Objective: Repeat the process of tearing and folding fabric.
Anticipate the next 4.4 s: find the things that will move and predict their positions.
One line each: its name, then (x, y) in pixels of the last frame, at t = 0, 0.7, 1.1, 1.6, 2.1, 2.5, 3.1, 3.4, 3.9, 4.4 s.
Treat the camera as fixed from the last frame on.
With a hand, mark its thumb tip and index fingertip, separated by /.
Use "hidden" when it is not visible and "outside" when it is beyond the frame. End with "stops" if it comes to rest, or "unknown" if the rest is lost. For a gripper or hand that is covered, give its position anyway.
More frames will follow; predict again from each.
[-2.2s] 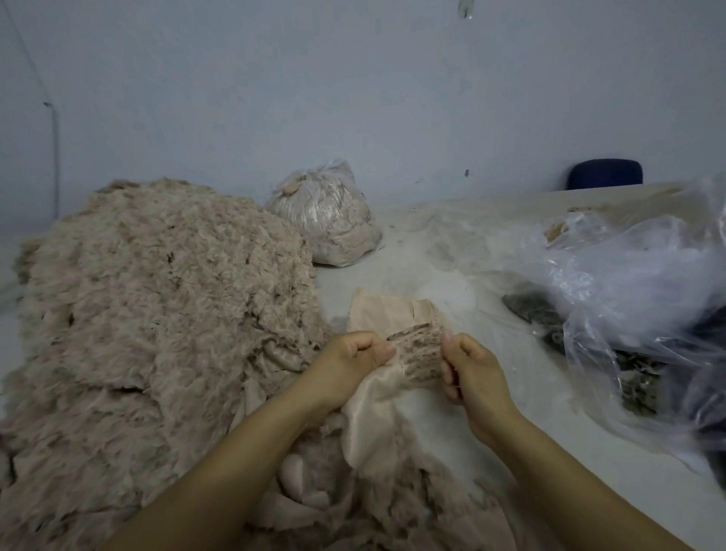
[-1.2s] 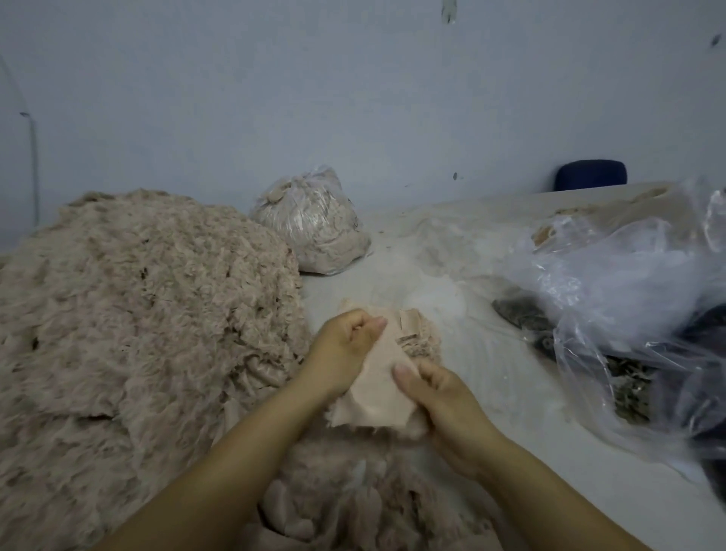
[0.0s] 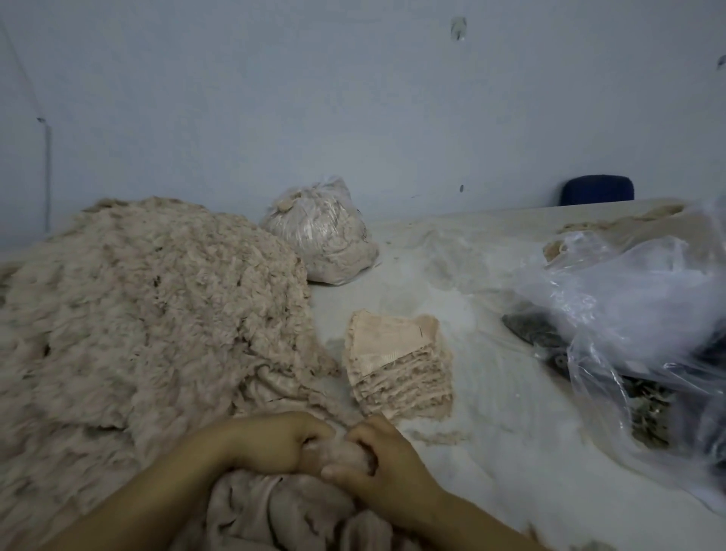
ragged beige faux-fur sheet: (312, 500) (349, 515) (352, 536) (361, 535) (384, 527) (385, 548) (386, 539) (383, 537) (386, 539) (387, 544)
left hand: (339, 458)/(336, 465) (333, 459)/(330, 443) (316, 448)/(327, 443) (306, 448)/(305, 423) (343, 438)/(355, 422) (327, 408)/(334, 428) (366, 420)/(370, 433) (384, 434)/(399, 447) (368, 415)/(377, 423) (402, 452)/(388, 416)
right hand: (319, 468)/(339, 450) (406, 407)/(422, 424) (365, 458)/(380, 415) (401, 417)/(421, 447) (392, 439)/(414, 437) (455, 395)/(473, 428) (427, 404)/(424, 406) (419, 438)/(418, 446) (459, 425)/(457, 425) (422, 414)/(415, 405)

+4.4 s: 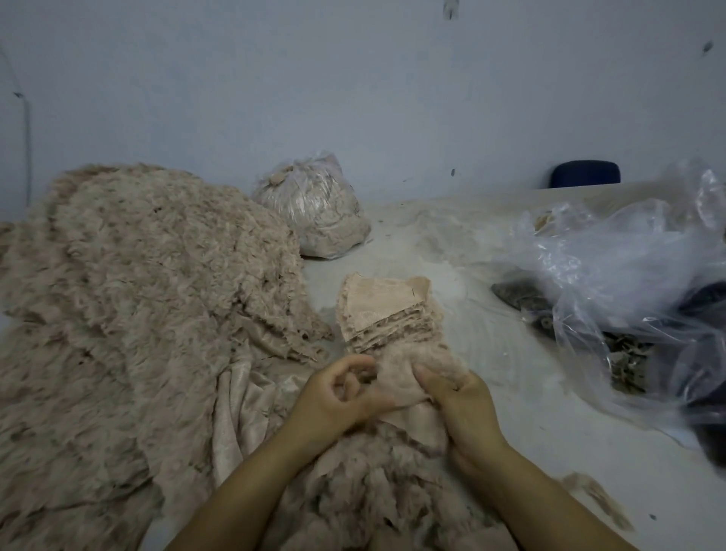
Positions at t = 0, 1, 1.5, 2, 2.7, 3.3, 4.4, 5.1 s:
beige cut fabric piece: hidden (310, 383) (381, 398) (378, 385) (426, 344) (489, 367) (462, 359) (418, 392)
beige cut fabric piece: hidden (412, 411) (426, 465) stops
ragged beige faux-fur sheet: (380, 477) (365, 488) (364, 511) (361, 494) (362, 489) (357, 518) (364, 508) (395, 523)
left hand: (395, 398)/(380, 368) (281, 329)/(292, 332) (361, 352)/(376, 373) (352, 347)/(375, 361) (339, 353)/(336, 393) (389, 413)/(380, 412) (366, 396)/(369, 391) (424, 365)/(408, 350)
right hand: (413, 366)/(407, 359) (421, 369)/(412, 391) (394, 361)/(394, 376) (397, 365)/(386, 370) (434, 303)/(432, 311) (488, 326)/(474, 336) (464, 329)/(452, 340) (419, 371)/(414, 363)

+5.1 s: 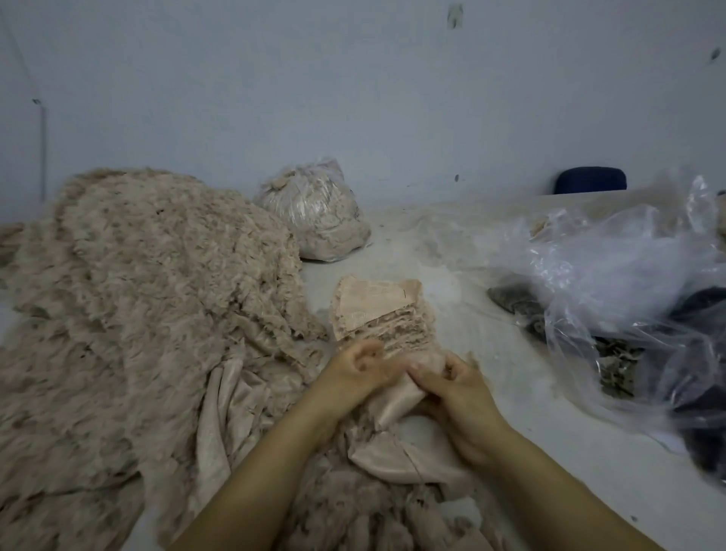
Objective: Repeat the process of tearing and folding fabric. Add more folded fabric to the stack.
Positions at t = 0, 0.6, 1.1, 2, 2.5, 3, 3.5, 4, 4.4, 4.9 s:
beige cut fabric piece: (403, 389) (389, 387) (382, 406) (439, 383) (441, 387) (433, 391) (458, 386) stops
beige cut fabric piece: (408, 460) (408, 460) (408, 460) (408, 460) (408, 460) (387, 467) (371, 428) (398, 399) (351, 381) (392, 416)
ragged beige faux-fur sheet: (369, 511) (369, 511) (369, 511) (369, 511) (363, 508) (350, 514) (344, 509) (339, 502) (335, 498) (346, 508)
left hand: (409, 363)/(397, 349) (367, 348)/(377, 352) (381, 344)/(390, 345) (397, 373)/(400, 400) (405, 414)/(397, 422) (378, 455)/(362, 469) (375, 409)/(361, 410) (375, 391)/(370, 389) (351, 341)/(356, 337) (367, 346)/(362, 372)
right hand: (405, 369)/(403, 362) (425, 348)/(437, 371) (387, 371)/(390, 371) (459, 332)/(463, 362) (454, 352)/(477, 336) (436, 368)/(451, 354) (400, 366)/(391, 386) (411, 362)/(418, 379) (396, 370)/(406, 395) (391, 375)/(397, 388)

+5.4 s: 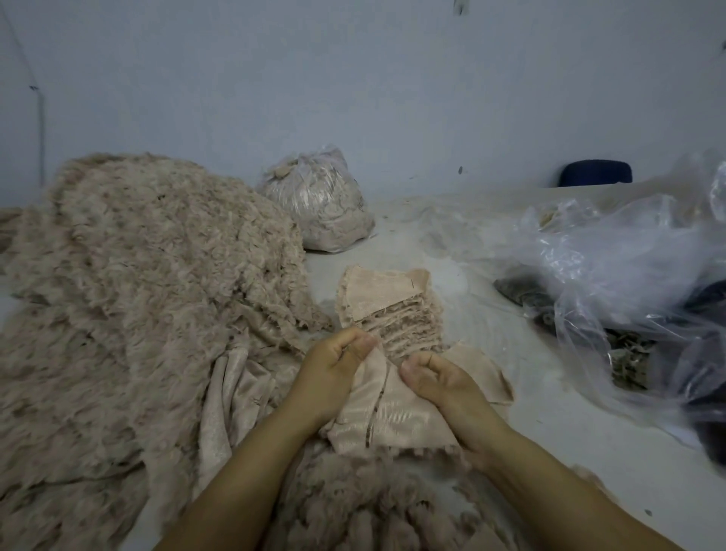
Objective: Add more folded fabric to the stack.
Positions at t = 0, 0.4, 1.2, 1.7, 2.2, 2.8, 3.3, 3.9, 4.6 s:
beige cut fabric piece: (406, 415) (397, 400) (398, 413) (403, 406) (404, 415) (403, 425) (405, 399) (418, 383) (403, 354)
beige cut fabric piece: (354, 415) (333, 429) (332, 430) (337, 422) (349, 424) (345, 421) (342, 420) hidden hidden
ragged beige faux-fur sheet: (363, 500) (352, 500) (353, 500) (351, 492) (357, 496) (359, 495) (351, 492) (349, 481) (358, 484)
left hand: (374, 333)/(370, 362) (391, 364)/(385, 379) (378, 395)/(378, 362) (351, 344)/(399, 365) (381, 334)/(398, 367) (384, 351)/(385, 373) (365, 324)/(381, 366) (385, 355)/(385, 375) (405, 371)/(395, 410)
right hand: (397, 369)/(403, 374) (398, 372)/(411, 362) (392, 390)/(385, 360) (401, 371)/(412, 344) (392, 380)/(388, 387) (386, 377)/(395, 398) (405, 360)/(396, 369) (438, 332)/(444, 337) (431, 339)/(412, 331)

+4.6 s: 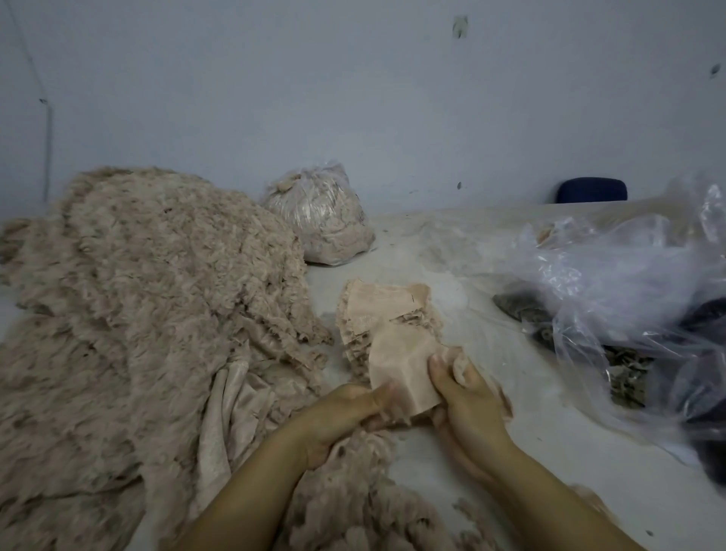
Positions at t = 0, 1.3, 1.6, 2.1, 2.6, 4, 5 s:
beige cut fabric piece: (404, 368) (462, 400) (430, 396) (435, 396) (447, 398) (480, 395) (480, 395)
beige cut fabric piece: hidden hidden hidden hidden hidden (324, 387) (388, 420)
left hand: (405, 385)/(395, 424) (401, 421)/(404, 420) (399, 406)/(397, 392) (415, 375)/(410, 391) (399, 403)/(386, 418) (322, 354)/(336, 352) (374, 347)/(370, 374)
right hand: (431, 353)/(412, 345) (420, 375)/(434, 362) (422, 408)/(407, 373) (441, 391)/(435, 388) (468, 387)/(438, 378) (377, 431)/(400, 466) (400, 375)/(412, 395)

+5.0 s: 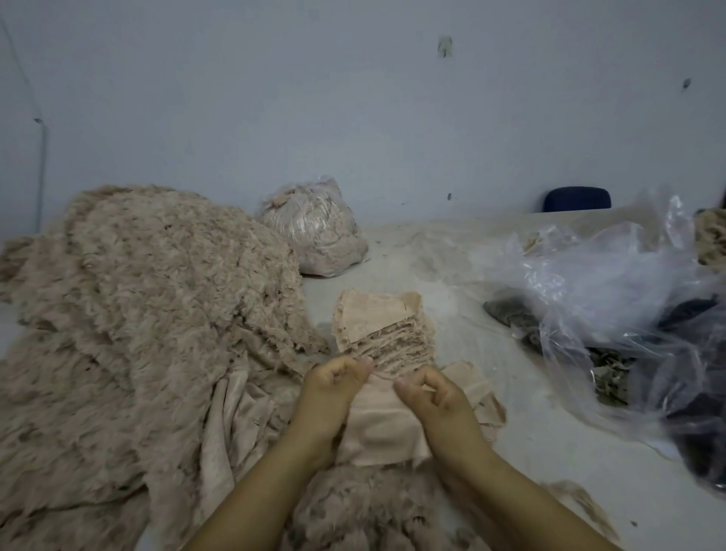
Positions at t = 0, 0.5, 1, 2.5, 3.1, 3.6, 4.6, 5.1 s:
beige cut fabric piece: (383, 423) (416, 401) (449, 392) (472, 397) stops
ragged beige faux-fur sheet: (363, 506) (368, 504) (357, 498) (373, 520) (383, 512) (384, 505) (386, 511) (365, 492)
left hand: (369, 354)/(365, 380) (407, 399)/(406, 408) (361, 401)/(356, 423) (352, 389)/(353, 403) (385, 405)/(379, 364) (378, 416)/(362, 391) (355, 383)/(372, 395) (337, 374)/(358, 382)
right hand: (394, 380)/(406, 399) (434, 353)/(423, 366) (469, 358)/(478, 354) (413, 382)/(414, 400) (386, 409)/(392, 413) (378, 430)/(376, 412) (394, 367)/(390, 359) (364, 400)/(377, 414)

